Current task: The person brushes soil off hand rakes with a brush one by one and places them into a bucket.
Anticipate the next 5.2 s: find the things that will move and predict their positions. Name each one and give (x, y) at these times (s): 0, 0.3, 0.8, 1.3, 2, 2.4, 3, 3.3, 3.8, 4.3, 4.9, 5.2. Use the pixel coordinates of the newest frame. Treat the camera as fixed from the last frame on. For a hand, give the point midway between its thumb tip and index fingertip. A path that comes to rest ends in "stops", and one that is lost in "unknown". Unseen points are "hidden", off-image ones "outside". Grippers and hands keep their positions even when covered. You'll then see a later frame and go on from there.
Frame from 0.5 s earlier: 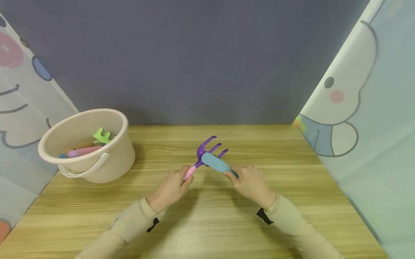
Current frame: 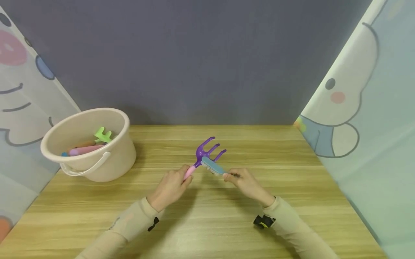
purple hand rake with pink handle: (194, 167) (192, 167) (192, 167) (192, 167) (188, 167) (187, 167) (184, 161) (180, 158) (178, 156) (179, 157) (185, 160) (189, 160)
light blue scrub brush: (220, 170) (221, 165) (218, 165) (217, 167) (231, 158) (240, 153) (239, 154) (239, 153) (237, 155) (235, 155) (232, 149) (219, 149)
left hand: (189, 178) (188, 179) (188, 179) (188, 178) (183, 178) (182, 180) (181, 173) (176, 167) (171, 164) (170, 167) (178, 169) (180, 170)
right hand: (225, 181) (226, 176) (222, 177) (221, 180) (233, 169) (242, 163) (241, 164) (241, 165) (240, 166) (237, 166) (231, 159) (220, 159)

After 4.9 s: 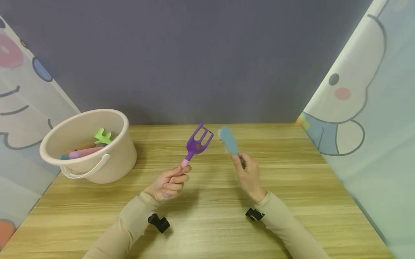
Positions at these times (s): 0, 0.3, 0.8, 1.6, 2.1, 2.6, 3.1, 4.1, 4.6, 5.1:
purple hand rake with pink handle: (186, 161) (189, 162) (190, 161) (193, 158) (193, 159) (191, 160) (187, 161) (192, 162) (191, 162) (196, 169)
light blue scrub brush: (233, 149) (220, 150) (213, 150) (213, 149) (216, 149) (210, 153) (235, 140) (230, 148) (228, 159) (223, 167)
left hand: (179, 171) (181, 172) (183, 171) (186, 167) (187, 168) (185, 168) (181, 171) (184, 172) (185, 172) (192, 184)
right hand: (233, 159) (222, 160) (215, 160) (215, 160) (217, 160) (210, 165) (233, 152) (234, 159) (230, 165) (222, 168)

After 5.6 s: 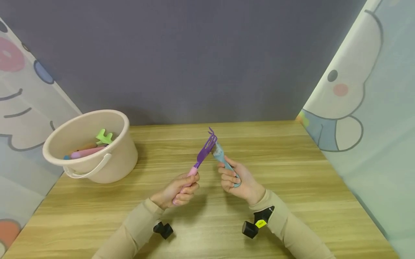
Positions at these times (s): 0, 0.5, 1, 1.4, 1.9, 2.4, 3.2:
light blue scrub brush: (224, 162) (228, 157) (230, 155) (236, 154) (243, 148) (247, 147) hidden
right hand: (225, 163) (229, 158) (233, 156) (237, 156) (245, 156) (249, 156) unknown

